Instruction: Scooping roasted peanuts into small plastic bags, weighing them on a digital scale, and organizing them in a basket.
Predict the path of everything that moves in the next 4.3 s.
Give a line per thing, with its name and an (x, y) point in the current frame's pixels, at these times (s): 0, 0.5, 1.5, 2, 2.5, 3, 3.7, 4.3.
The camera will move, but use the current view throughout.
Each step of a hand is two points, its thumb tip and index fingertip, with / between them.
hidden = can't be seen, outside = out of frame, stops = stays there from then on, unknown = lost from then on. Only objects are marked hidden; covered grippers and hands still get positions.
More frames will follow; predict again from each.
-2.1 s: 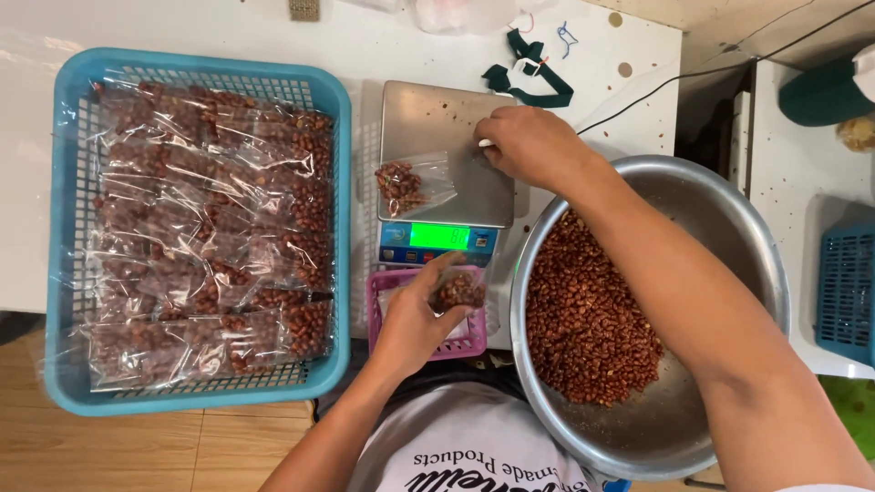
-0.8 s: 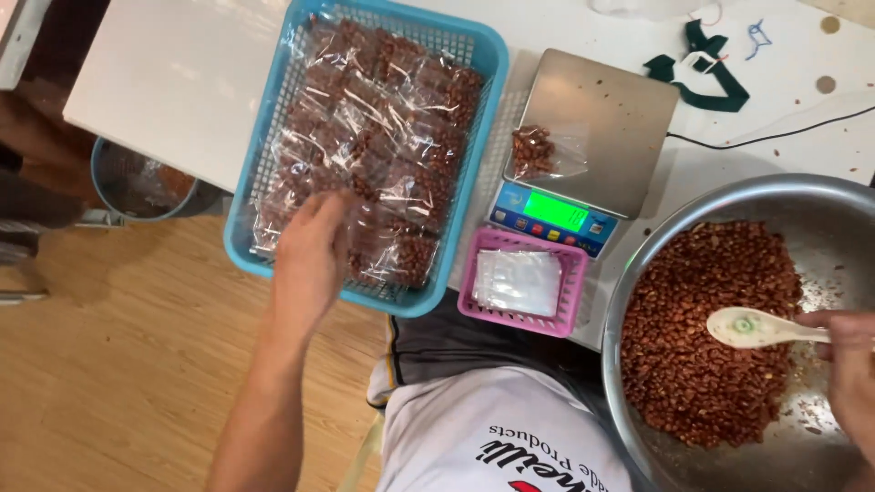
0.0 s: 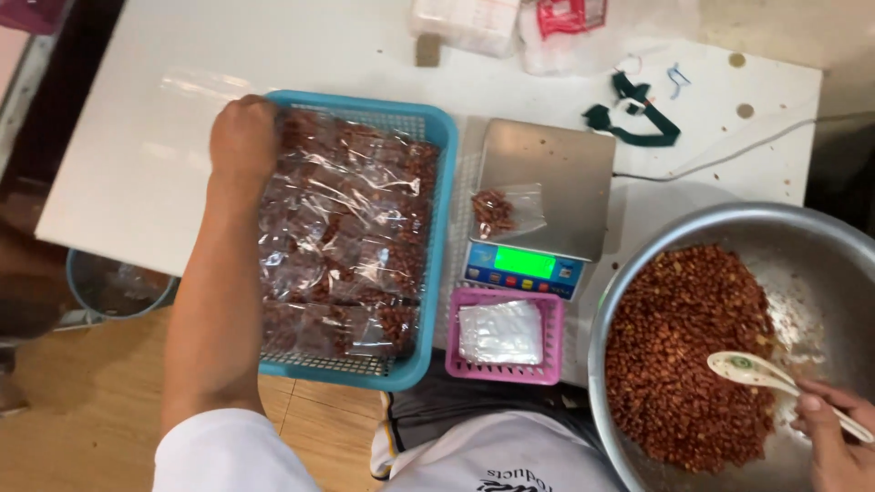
white plastic spoon: (766, 374) (722, 363) (650, 371) (704, 411) (754, 404) (654, 375) (790, 406) (770, 395)
small clear peanut bag: hidden hidden (536, 326) (637, 374) (692, 387) (598, 339) (688, 397) (525, 205)
left hand: (257, 136)/(269, 129) (504, 335)/(473, 332) (520, 340)/(524, 340) (615, 358)/(613, 352) (700, 421)/(705, 382) (602, 363)/(607, 322) (680, 422)/(694, 368) (537, 199)/(505, 212)
right hand: (811, 397)/(808, 384) (752, 383)/(742, 368) (670, 384)/(650, 368) (747, 431)/(724, 414) (783, 449)/(763, 425) (677, 388)/(661, 376) (822, 453)/(812, 436) (818, 426)/(808, 411)

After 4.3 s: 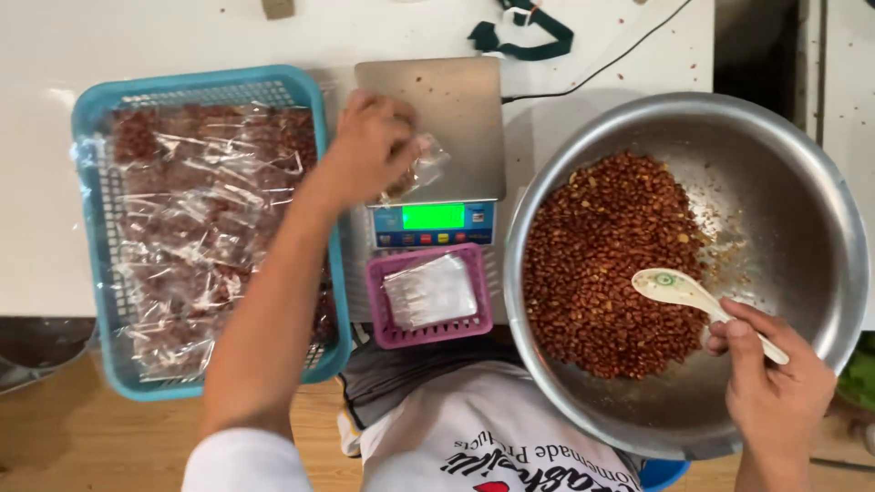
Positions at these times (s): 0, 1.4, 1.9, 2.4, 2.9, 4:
white plastic spoon: (692, 297) (688, 270) (697, 268) (649, 269) (658, 237) (606, 281)
small clear peanut bag: (399, 180) (573, 296) (432, 257) (139, 130) hidden hidden
left hand: (428, 149)/(400, 170) (552, 330)/(565, 250) (421, 258)/(436, 250) (147, 131)/(113, 98) (436, 307)/(417, 295) (454, 305)/(453, 297)
right hand: (736, 317)/(729, 304) (737, 304)/(726, 287) (744, 300)/(736, 283) (686, 286)/(681, 273) (669, 258)/(667, 244) (632, 306)/(619, 307)

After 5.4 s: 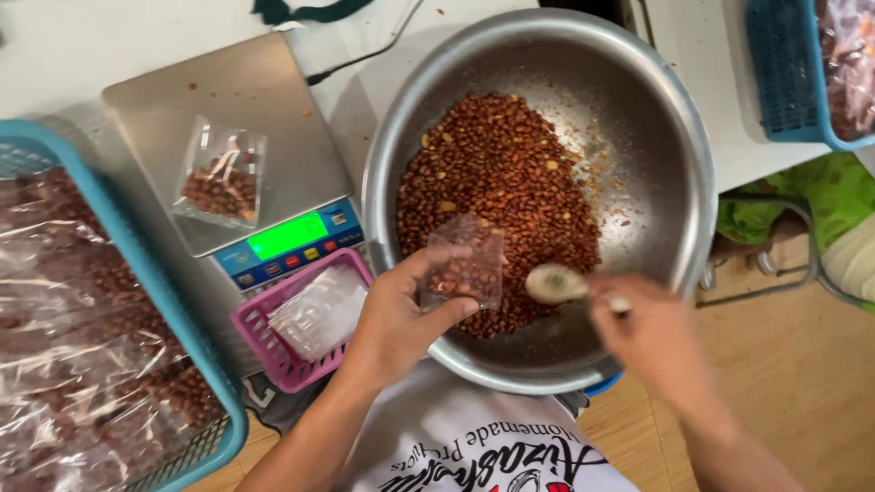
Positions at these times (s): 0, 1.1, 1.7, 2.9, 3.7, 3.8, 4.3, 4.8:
white plastic spoon: (569, 287) (616, 263) (591, 259) (550, 276) (521, 289) (525, 293) (605, 289) (631, 259)
small clear peanut bag: (463, 268) (521, 294) (215, 155) (229, 191) stops
small clear peanut bag: hidden hidden hidden hidden (330, 307) (343, 313) (486, 303) (528, 278)
left hand: (480, 302)/(471, 252) (532, 328)/(536, 275) (243, 132)/(219, 162) (346, 307)/(328, 306) (339, 327)/(336, 333) (364, 331)/(370, 329) (473, 296)/(470, 293) (539, 311)/(542, 266)
right hand: (595, 302)/(588, 297) (669, 276)/(654, 263) (637, 262)/(626, 247) (586, 281)/(574, 269) (539, 286)/(524, 285) (552, 289)/(536, 285) (646, 286)/(625, 278) (694, 303)/(680, 300)

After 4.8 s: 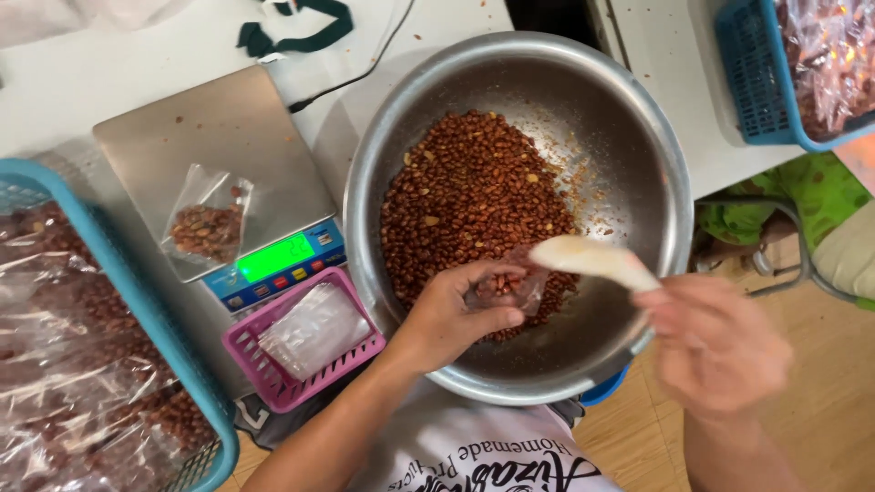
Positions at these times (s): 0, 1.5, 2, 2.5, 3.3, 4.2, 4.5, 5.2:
white plastic spoon: (602, 262) hidden hidden hidden (525, 310) (487, 349) (492, 347) (520, 337)
small clear peanut bag: (208, 220) (208, 220) (208, 220) (208, 220) hidden (449, 309) (458, 313) (476, 338)
small clear peanut bag: (507, 286) (497, 308) (494, 309) (500, 307) (227, 200) (187, 224) stops
left hand: (519, 317)/(521, 273) (513, 315)/(519, 281) (507, 315)/(495, 268) (504, 314)/(520, 283) (227, 175)/(239, 210) (470, 328)/(467, 275) (483, 326)/(482, 283) (480, 304)/(498, 317)
right hand: (664, 302)/(649, 300) (544, 347)/(520, 317) (540, 341)/(514, 314) (538, 340)/(511, 311) (554, 316)/(544, 281) (515, 355)/(485, 326) (518, 349)/(490, 324) (514, 341)/(491, 306)

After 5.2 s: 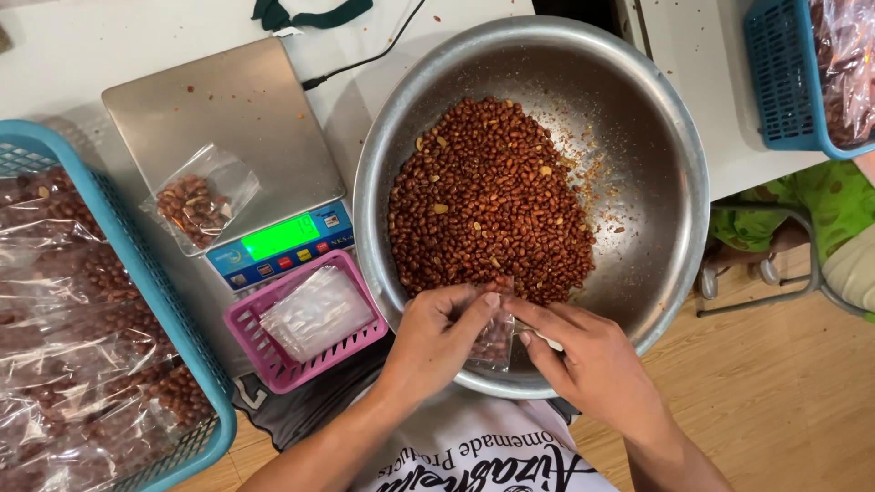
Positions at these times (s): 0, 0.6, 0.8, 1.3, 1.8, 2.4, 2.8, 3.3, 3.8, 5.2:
white plastic spoon: (533, 333) (523, 314) (523, 313) (520, 305) (532, 287) (545, 301) (488, 283) (518, 291) (562, 287) (471, 298)
small clear peanut bag: (489, 332) (245, 178) (197, 194) stops
small clear peanut bag: (202, 200) (199, 163) (197, 151) outside hidden hidden hidden hidden hidden hidden
small clear peanut bag: hidden hidden hidden hidden hidden hidden (312, 307) (424, 317) (475, 304) (397, 282)
left hand: (495, 298)/(512, 312) (270, 171)/(262, 203) (240, 151)/(183, 157) outside (2, 180)/outside (332, 316)/(314, 317) (319, 329)/(311, 313) (407, 315)/(408, 312) (478, 301)/(476, 285) (425, 316)/(408, 259)
right hand: (527, 338)/(504, 300) (553, 318)/(543, 274) (554, 320)/(541, 278) (535, 299)/(535, 265) (562, 290)/(551, 258) (558, 287)/(553, 290) (492, 274)/(483, 279) (555, 283)/(538, 279) (592, 282)/(580, 281) (496, 292)/(492, 294)

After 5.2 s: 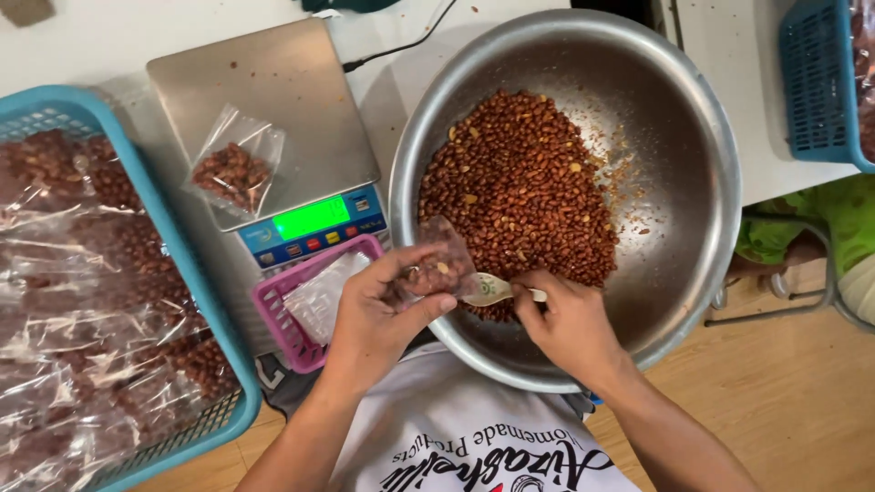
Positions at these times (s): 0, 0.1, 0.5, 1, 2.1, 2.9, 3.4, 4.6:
white plastic spoon: (498, 290) (505, 288) (584, 265) (570, 276) (547, 274) (497, 259) (567, 264) (498, 249)
small clear peanut bag: (435, 267) (430, 268) (485, 292) (235, 120) (252, 145) stops
small clear peanut bag: hidden hidden hidden hidden hidden (332, 291) (467, 281) (404, 272)
left hand: (460, 302)/(445, 245) (455, 302)/(440, 251) (487, 292)/(495, 268) (264, 116)/(232, 115) (340, 271)/(331, 274) (342, 308)/(327, 292) (455, 272)/(448, 266) (421, 300)/(404, 245)
right hand: (524, 285)/(519, 287) (529, 286)/(525, 286) (629, 270)/(620, 262) (612, 276)/(605, 265) (591, 272)/(583, 263) (516, 253)/(502, 252) (619, 255)/(596, 253) (531, 240)/(523, 240)

